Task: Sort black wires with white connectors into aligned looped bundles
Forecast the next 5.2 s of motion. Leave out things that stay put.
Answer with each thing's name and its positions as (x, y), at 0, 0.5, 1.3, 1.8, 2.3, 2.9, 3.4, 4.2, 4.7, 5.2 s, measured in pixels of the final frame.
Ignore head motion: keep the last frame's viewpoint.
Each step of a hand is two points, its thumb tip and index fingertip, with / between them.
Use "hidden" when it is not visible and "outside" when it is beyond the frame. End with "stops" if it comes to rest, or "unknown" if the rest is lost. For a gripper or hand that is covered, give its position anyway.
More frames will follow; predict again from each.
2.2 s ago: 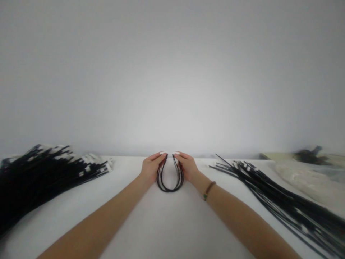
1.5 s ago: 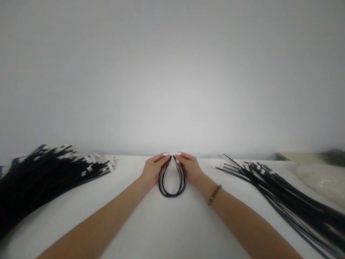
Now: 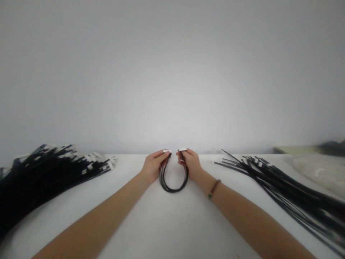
black wire bundle with white connectors: (173, 191) (173, 193) (173, 192) (172, 193) (171, 192) (172, 194) (171, 193) (172, 194) (173, 193) (162, 180)
left hand: (170, 153)/(170, 152) (171, 155)/(172, 152) (170, 154)/(171, 151) (171, 155)/(171, 155) (172, 156)/(172, 154) (172, 155)/(171, 154) (171, 155)/(171, 155) (171, 155)/(171, 155) (172, 152)/(171, 153) (169, 148)/(168, 142)

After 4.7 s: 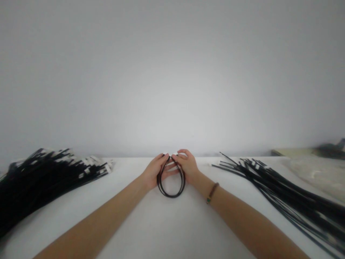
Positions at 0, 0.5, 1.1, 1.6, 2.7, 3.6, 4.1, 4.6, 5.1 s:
black wire bundle with white connectors: (171, 196) (159, 184) (167, 192) (162, 196) (170, 197) stops
left hand: (170, 156)/(169, 156) (167, 151)/(166, 145) (164, 152)/(164, 149) (165, 156)/(163, 155) (170, 158)/(167, 156) stops
right hand: (174, 156)/(176, 152) (169, 153)/(166, 152) (179, 150)/(178, 153) (174, 155)/(173, 157) (176, 156)/(177, 155) stops

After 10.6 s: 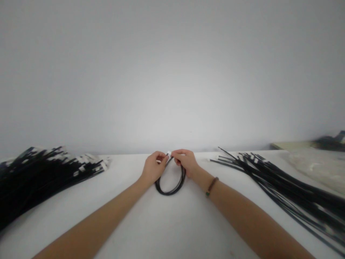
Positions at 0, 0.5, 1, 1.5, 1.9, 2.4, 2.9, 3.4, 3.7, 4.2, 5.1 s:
black wire bundle with white connectors: (167, 194) (169, 190) (142, 211) (155, 205) (155, 206) (154, 206) (155, 206) (156, 206) (159, 207) (160, 208) (194, 210)
left hand: (169, 157)/(167, 157) (159, 151)/(161, 152) (164, 153)/(165, 154) (167, 155)/(168, 157) (167, 156)/(166, 157) (165, 156)/(164, 157) (165, 156)/(164, 157) (165, 157)/(164, 158) (167, 157)/(167, 158) (167, 157)/(169, 159) (176, 180)/(177, 167)
right hand: (173, 154)/(173, 154) (184, 146)/(182, 155) (169, 156)/(166, 157) (171, 155)/(169, 158) (170, 157)/(170, 159) (169, 158)/(169, 159) (169, 159)/(169, 159) (169, 161)/(170, 159) (169, 161)/(169, 150) (170, 158)/(168, 153) (180, 149)/(179, 147)

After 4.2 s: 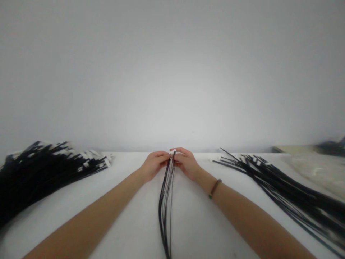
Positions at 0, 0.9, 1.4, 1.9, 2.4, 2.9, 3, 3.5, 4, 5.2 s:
black wire bundle with white connectors: (163, 206) (196, 209) (194, 205) (185, 197) (187, 206) stops
left hand: (171, 156)/(172, 158) (179, 179)/(180, 167) outside (176, 150)/(180, 151) (174, 150)/(178, 150) (175, 151)/(178, 151) (175, 152)/(178, 152) (175, 152)/(178, 153) (175, 152)/(178, 153) (176, 155)/(177, 152)
right hand: (173, 157)/(172, 152) (183, 149)/(182, 146) (185, 149)/(184, 146) (181, 150)/(178, 145) (179, 151)/(176, 147) (179, 153)/(175, 147) (179, 153)/(175, 148) (179, 154)/(175, 148) (179, 155)/(175, 149) (174, 162)/(177, 148)

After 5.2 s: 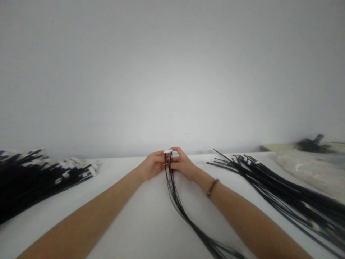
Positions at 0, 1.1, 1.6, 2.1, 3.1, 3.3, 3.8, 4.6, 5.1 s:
right hand: (167, 166)/(170, 152) (168, 165)/(168, 156) (169, 163)/(167, 155) (170, 167)/(168, 155) (171, 165)/(169, 156) (169, 166)/(169, 159) (171, 166)/(169, 160) (169, 166)/(167, 161) (168, 166)/(165, 164)

